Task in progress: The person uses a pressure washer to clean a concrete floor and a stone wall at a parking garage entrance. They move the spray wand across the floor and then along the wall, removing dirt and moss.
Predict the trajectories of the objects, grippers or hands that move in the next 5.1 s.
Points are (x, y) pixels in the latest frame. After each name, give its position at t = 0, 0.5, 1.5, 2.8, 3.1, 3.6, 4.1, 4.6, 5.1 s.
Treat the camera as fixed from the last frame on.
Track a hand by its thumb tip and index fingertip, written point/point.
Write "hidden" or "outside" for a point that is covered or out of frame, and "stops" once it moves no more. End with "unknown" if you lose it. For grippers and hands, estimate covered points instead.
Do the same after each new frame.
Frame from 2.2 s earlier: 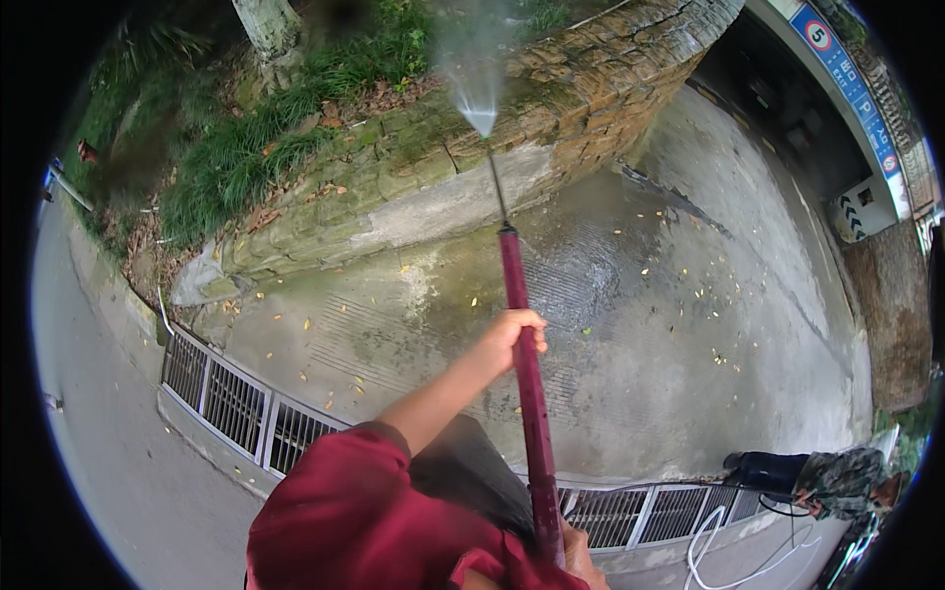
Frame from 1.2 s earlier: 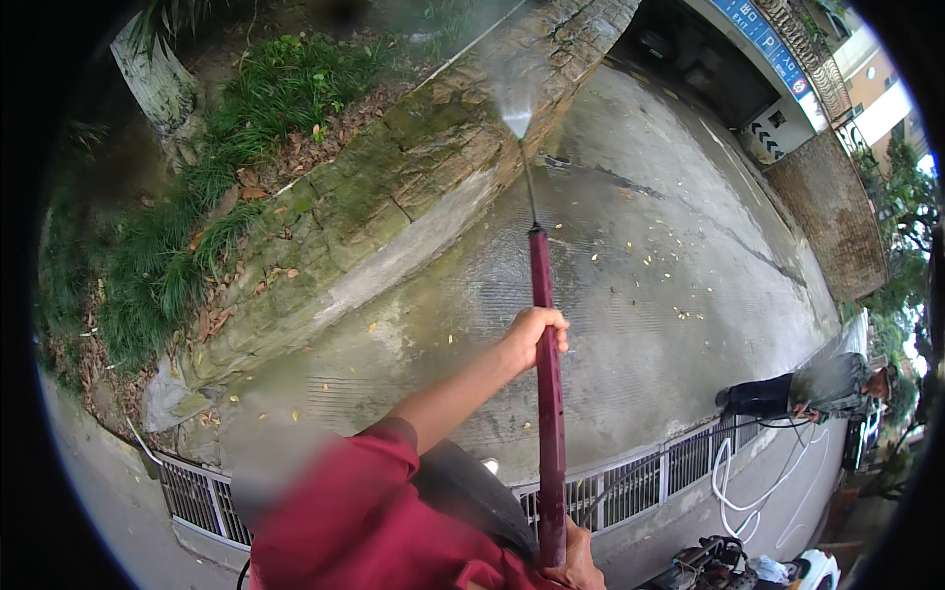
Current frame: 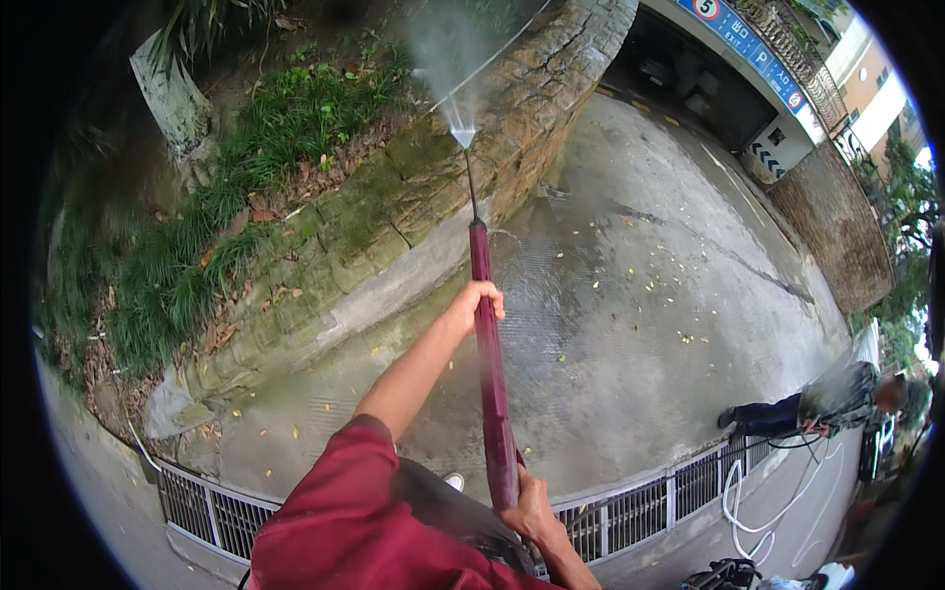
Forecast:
maroon pressure washer spray wand: (486, 319) (444, 298) (448, 342) (434, 247) (430, 206) (412, 288) (477, 258) (461, 206) (461, 212)
left hand: (498, 297)/(497, 300) (460, 281)/(461, 284) (463, 322)/(461, 323) (458, 226)/(454, 230) (457, 171)/(452, 175) (431, 269)/(429, 274) (504, 236)/(498, 238) (484, 174)/(482, 184) (476, 194)/(476, 196)
right hand: (500, 503)/(505, 479) (449, 486)/(459, 459) (456, 521)/(463, 499) (410, 412)/(419, 390) (403, 338)/(415, 320) (401, 450)/(410, 428) (426, 421)/(440, 403) (430, 325)/(438, 316) (428, 325)/(437, 313)

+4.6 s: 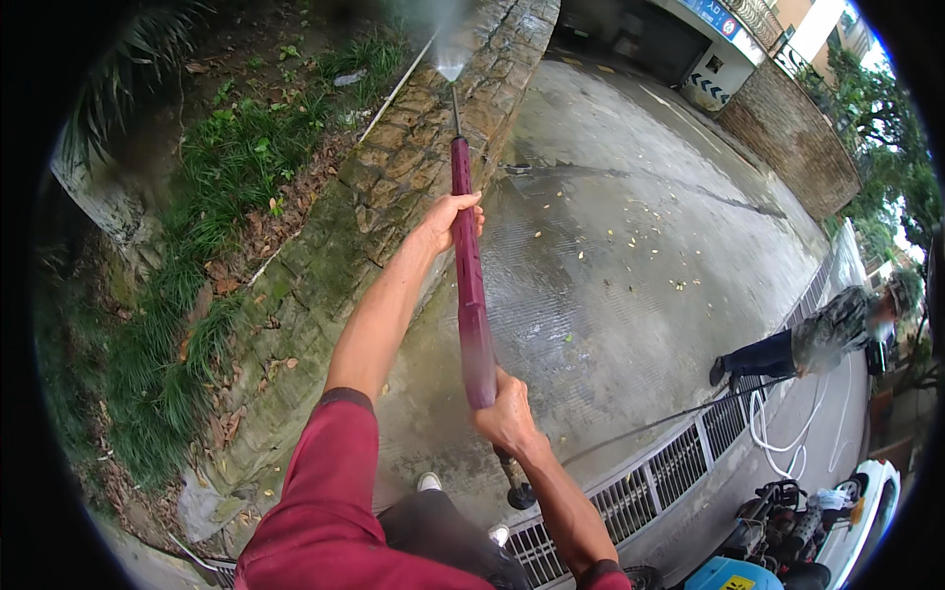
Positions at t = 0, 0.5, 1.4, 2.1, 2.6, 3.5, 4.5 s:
maroon pressure washer spray wand: (467, 243) (466, 248) (508, 420) (444, 424) (424, 384) (465, 445) (411, 496)
left hand: (477, 194)/(476, 205) (474, 219)/(473, 220) (506, 374)/(503, 377) (439, 365)/(439, 375) (434, 353)/(433, 355) (459, 402)/(454, 398) (414, 461)/(412, 457)
right hand: (478, 394)/(481, 379) (473, 392)/(477, 374) (580, 573)/(576, 549) (525, 584)/(519, 560) (515, 575)/(510, 545) (555, 585)/(549, 565) outside

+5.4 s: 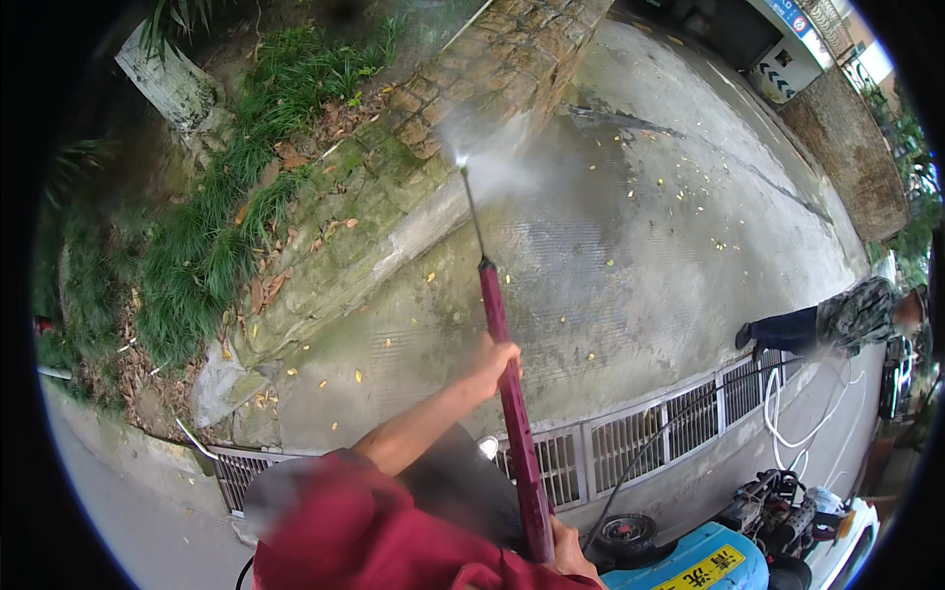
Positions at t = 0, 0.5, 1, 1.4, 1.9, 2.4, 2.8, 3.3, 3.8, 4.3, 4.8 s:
maroon pressure washer spray wand: (506, 372) (534, 386) (546, 372) (555, 343) (508, 404) (497, 402) (454, 374) (440, 393) (424, 374) (430, 378) (476, 352)
left hand: (519, 349)/(514, 342) (546, 363)/(535, 353) (555, 347)/(549, 344) (564, 310)/(561, 311) (519, 380)/(517, 381) (509, 381)/(506, 381) (464, 344)/(461, 345) (449, 363)/(445, 365) (435, 349)/(433, 352) (442, 355)/(440, 359) (492, 328)/(487, 328)
right hand: (528, 538)/(535, 522) (550, 549)/(554, 532) (556, 532)/(557, 513) (552, 502)/(553, 482) (542, 562)/(547, 544) (527, 573)/(534, 555) (506, 547)/(510, 523) (498, 552)/(500, 529) (467, 553)/(471, 530) (466, 562)/(471, 541) (493, 538)/(495, 513)

